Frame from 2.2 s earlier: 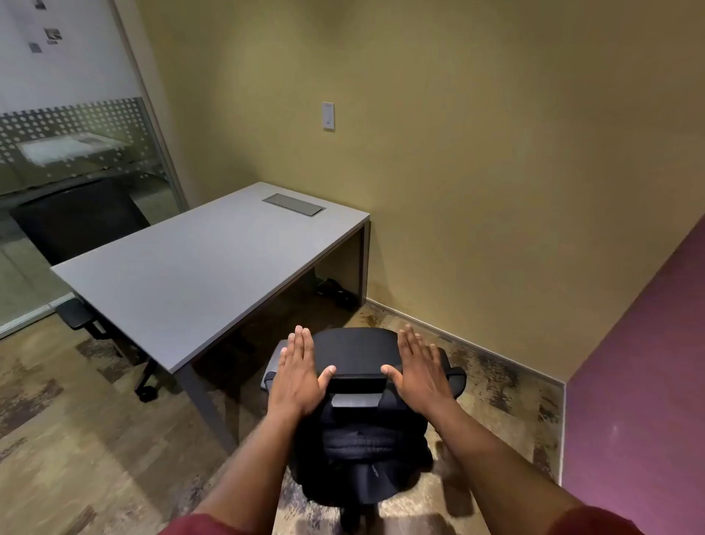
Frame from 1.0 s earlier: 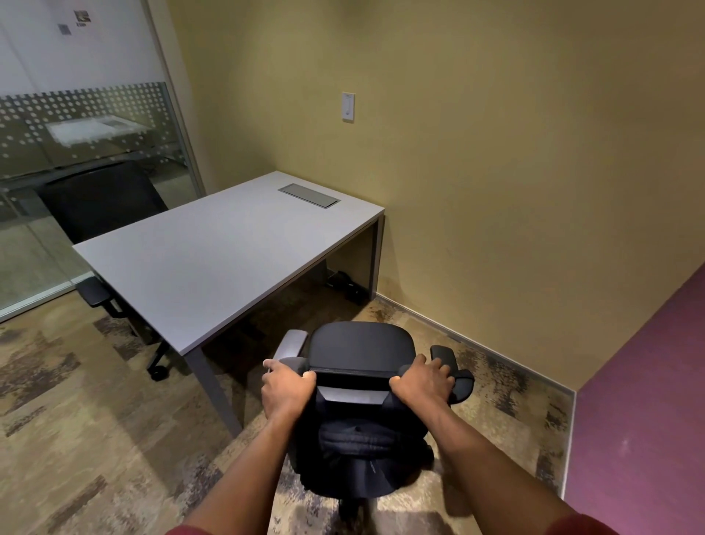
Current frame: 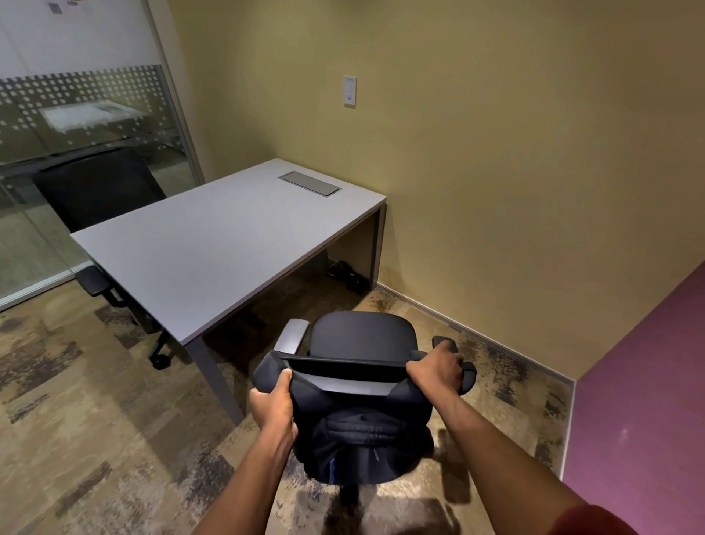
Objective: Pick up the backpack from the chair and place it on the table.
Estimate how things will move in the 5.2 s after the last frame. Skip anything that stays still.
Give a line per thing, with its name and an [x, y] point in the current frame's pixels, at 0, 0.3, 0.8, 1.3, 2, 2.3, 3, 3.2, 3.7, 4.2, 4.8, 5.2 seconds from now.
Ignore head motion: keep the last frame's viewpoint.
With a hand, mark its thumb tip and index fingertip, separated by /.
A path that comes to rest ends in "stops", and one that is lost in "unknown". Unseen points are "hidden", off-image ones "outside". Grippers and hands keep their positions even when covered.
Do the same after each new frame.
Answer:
black backpack with blue stripe: [361, 437] [367, 442] [401, 461] [465, 474] [600, 454] [612, 421] [624, 329] [622, 301] [605, 249] [588, 219] [515, 178] [453, 153]
left hand: [289, 370]/[273, 379] [288, 384]/[273, 391] [324, 400]/[315, 407] [419, 426]/[398, 424] [570, 373]/[576, 365] [589, 321]/[601, 312] [593, 238]/[619, 229] [577, 239]/[566, 207] [533, 219]/[540, 211] [522, 202]/[524, 198] [477, 166]/[470, 161] [422, 153]/[422, 151]
right hand: [413, 368]/[442, 354] [419, 363]/[446, 352] [457, 374]/[482, 361] [514, 378]/[538, 365] [695, 320]/outside [678, 367]/outside [676, 330]/outside [678, 292]/[703, 264] [668, 235]/[679, 212] [620, 202]/[624, 185] [536, 167]/[533, 154] [468, 144]/[461, 135]

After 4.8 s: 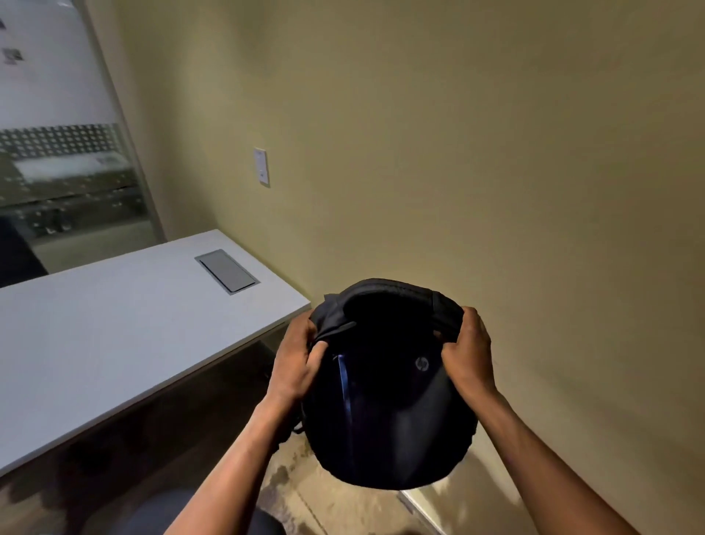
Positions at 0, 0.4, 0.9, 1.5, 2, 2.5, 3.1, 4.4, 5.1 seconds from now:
black backpack with blue stripe: [386, 384] [323, 304] [283, 255] [253, 234] [236, 234] [240, 233] [242, 229] [253, 233] [251, 228]
left hand: [325, 339]/[321, 322] [272, 282]/[265, 282] [244, 241]/[229, 231] [230, 213]/[224, 203] [235, 215]/[229, 209] [262, 233]/[244, 229] [268, 225]/[252, 222] [232, 265]/[215, 251] [242, 266]/[222, 257]
right hand: [456, 345]/[452, 317] [370, 266]/[362, 250] [313, 215]/[303, 205] [269, 191]/[260, 181] [229, 170]/[230, 188] [240, 188]/[238, 178] [244, 184]/[248, 176] [259, 197]/[264, 181] [257, 207]/[266, 189]

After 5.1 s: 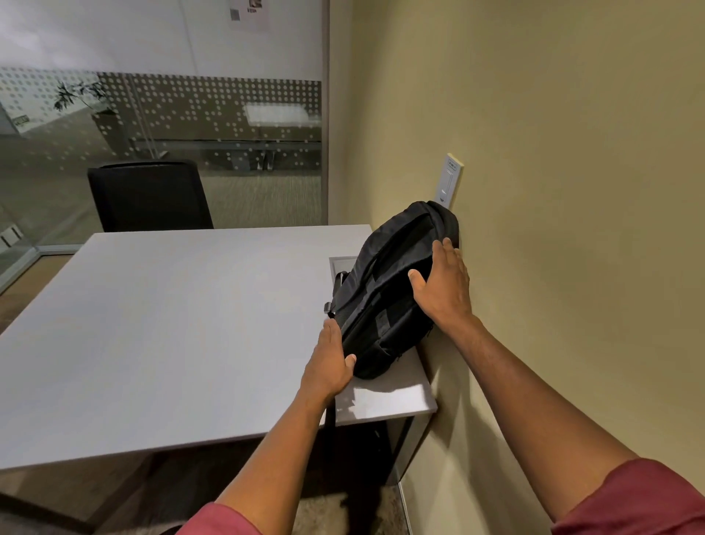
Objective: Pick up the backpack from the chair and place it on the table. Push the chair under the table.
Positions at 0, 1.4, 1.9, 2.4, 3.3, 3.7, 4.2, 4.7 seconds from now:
black backpack with blue stripe: [391, 290] [359, 321] stops
left hand: [351, 355]/[332, 325] outside outside unknown
right hand: [410, 272]/[439, 243] outside outside outside unknown

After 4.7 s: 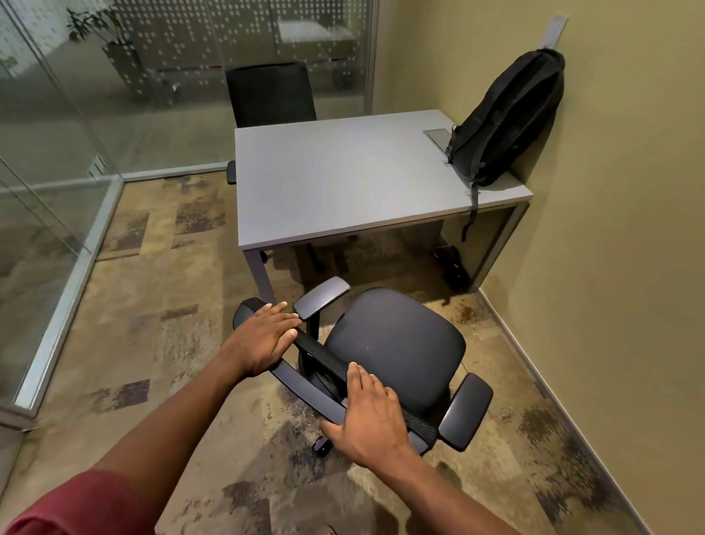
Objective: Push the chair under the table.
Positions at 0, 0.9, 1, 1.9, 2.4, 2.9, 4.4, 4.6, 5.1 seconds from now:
black office chair with armrests: [363, 370] [390, 351] [393, 347] [422, 306] [429, 290] [426, 271] [399, 248] stops
left hand: [294, 328]/[300, 318] [355, 320]/[355, 324] [362, 315]/[361, 322] [426, 271]/[419, 282] [441, 260]/[436, 255] [435, 235]/[432, 235] [396, 194]/[394, 190] [396, 191]/[393, 187] [395, 187]/[391, 186]
right hand: [319, 418]/[354, 359] [422, 354]/[434, 346] [430, 348]/[439, 339] [490, 281]/[485, 274] [502, 251]/[494, 246] [492, 220]/[483, 218] [447, 178]/[446, 185] [446, 175]/[443, 181] [443, 176]/[438, 178]

